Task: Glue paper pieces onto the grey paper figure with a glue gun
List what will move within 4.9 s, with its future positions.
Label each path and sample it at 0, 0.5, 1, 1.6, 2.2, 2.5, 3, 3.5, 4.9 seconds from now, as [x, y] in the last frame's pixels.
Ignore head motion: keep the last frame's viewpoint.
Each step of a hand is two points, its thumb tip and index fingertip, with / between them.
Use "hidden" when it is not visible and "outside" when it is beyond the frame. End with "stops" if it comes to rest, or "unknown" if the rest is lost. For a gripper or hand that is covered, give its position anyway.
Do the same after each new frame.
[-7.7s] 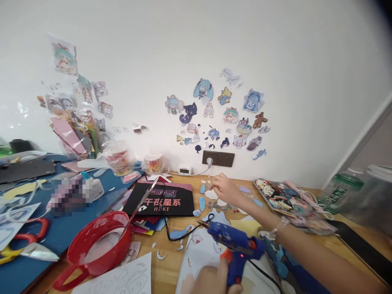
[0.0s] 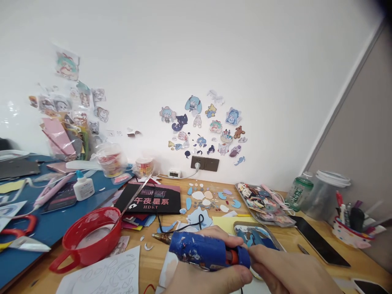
blue hot glue gun: [207, 252] [203, 243] [212, 248] [234, 245] [267, 254] [271, 259] [276, 250] [273, 247] [253, 259]
translucent glue stick: hidden hidden [291, 264] [302, 250] [324, 261] [315, 259] [314, 263] [311, 263] [300, 248]
left hand: [248, 274]/[237, 243] [244, 259]/[231, 234] [235, 246]/[243, 236] [264, 266]/[253, 232] outside/[227, 289] unknown

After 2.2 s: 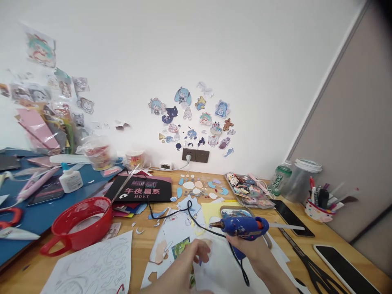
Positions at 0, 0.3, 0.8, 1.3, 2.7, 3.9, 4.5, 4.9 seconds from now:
blue hot glue gun: [242, 226] [246, 230] [251, 223] [249, 221] [233, 233] [223, 248] [217, 233] [216, 234]
translucent glue stick: [285, 226] [280, 227] [278, 229] [277, 230] [271, 221] [261, 216] [243, 199] [241, 199]
right hand: [223, 231]/[229, 233] [227, 237]/[234, 240] [235, 229]/[245, 240] [232, 228]/[241, 238] [224, 242]/[223, 239] [221, 257]/[221, 243] [222, 242]/[222, 233] [224, 241]/[224, 240]

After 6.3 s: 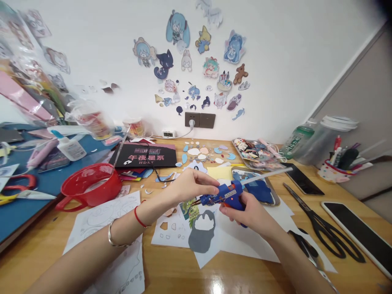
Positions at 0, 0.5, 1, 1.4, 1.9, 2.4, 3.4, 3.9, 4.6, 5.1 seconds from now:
blue hot glue gun: [225, 193] [228, 204] [229, 205] [230, 207] [227, 209] [224, 213] [222, 211] [219, 215] [220, 211] [220, 210]
translucent glue stick: [268, 175] [275, 186] [279, 186] [279, 186] [270, 185] [265, 186] [274, 185] [264, 178] [268, 185] [275, 175]
left hand: [220, 192]/[220, 186] [227, 203]/[225, 197] [227, 207]/[226, 200] [229, 210]/[227, 203] [229, 213]/[224, 204] [225, 188]/[224, 205] [261, 193]/[258, 202] [257, 196]/[248, 198] [251, 197]/[254, 202] [252, 194]/[257, 201]
right hand: [222, 207]/[225, 205] [226, 214]/[226, 211] [224, 211]/[224, 213] [221, 212]/[224, 217] [221, 217]/[224, 221] [214, 222]/[207, 208] [214, 219]/[221, 216] [214, 223]/[219, 221] [214, 219]/[209, 212] [216, 217]/[216, 212]

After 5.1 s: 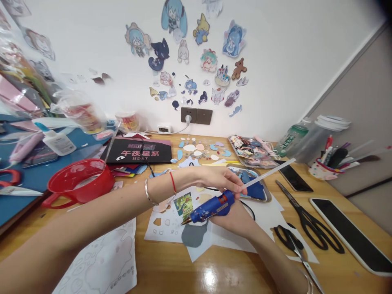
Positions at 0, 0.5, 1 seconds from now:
blue hot glue gun: [214, 207] [240, 184] [213, 169]
translucent glue stick: [268, 173] [275, 192] [256, 191]
left hand: [245, 192]/[250, 198] [227, 203]/[236, 187] [218, 166]/[222, 165]
right hand: [210, 213]/[209, 209] [227, 192]/[225, 199] [227, 200]/[223, 196]

